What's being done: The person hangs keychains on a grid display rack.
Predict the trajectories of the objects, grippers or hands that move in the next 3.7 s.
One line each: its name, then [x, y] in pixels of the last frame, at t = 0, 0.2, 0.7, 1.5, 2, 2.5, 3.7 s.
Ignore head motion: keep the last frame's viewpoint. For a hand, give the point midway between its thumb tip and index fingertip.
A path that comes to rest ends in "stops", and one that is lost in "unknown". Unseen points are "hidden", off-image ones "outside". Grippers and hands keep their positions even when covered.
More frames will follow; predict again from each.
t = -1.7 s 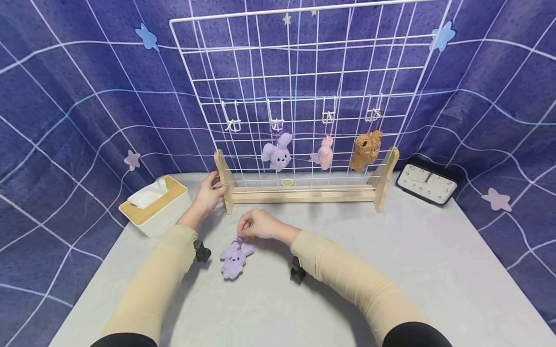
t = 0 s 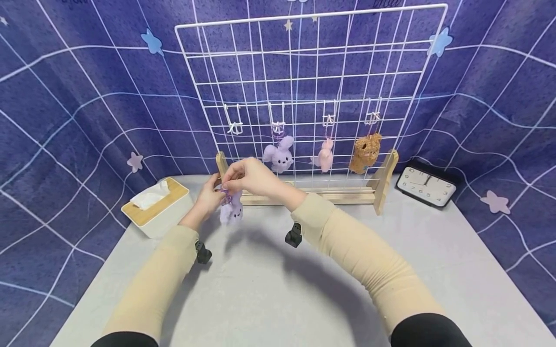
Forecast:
purple plush bunny keychain: [231, 210] [232, 201] [231, 189] [230, 167] [234, 163] [234, 160] [238, 159]
right hand: [218, 186] [218, 177] [215, 162] [220, 136] [224, 133] [227, 132] [231, 136]

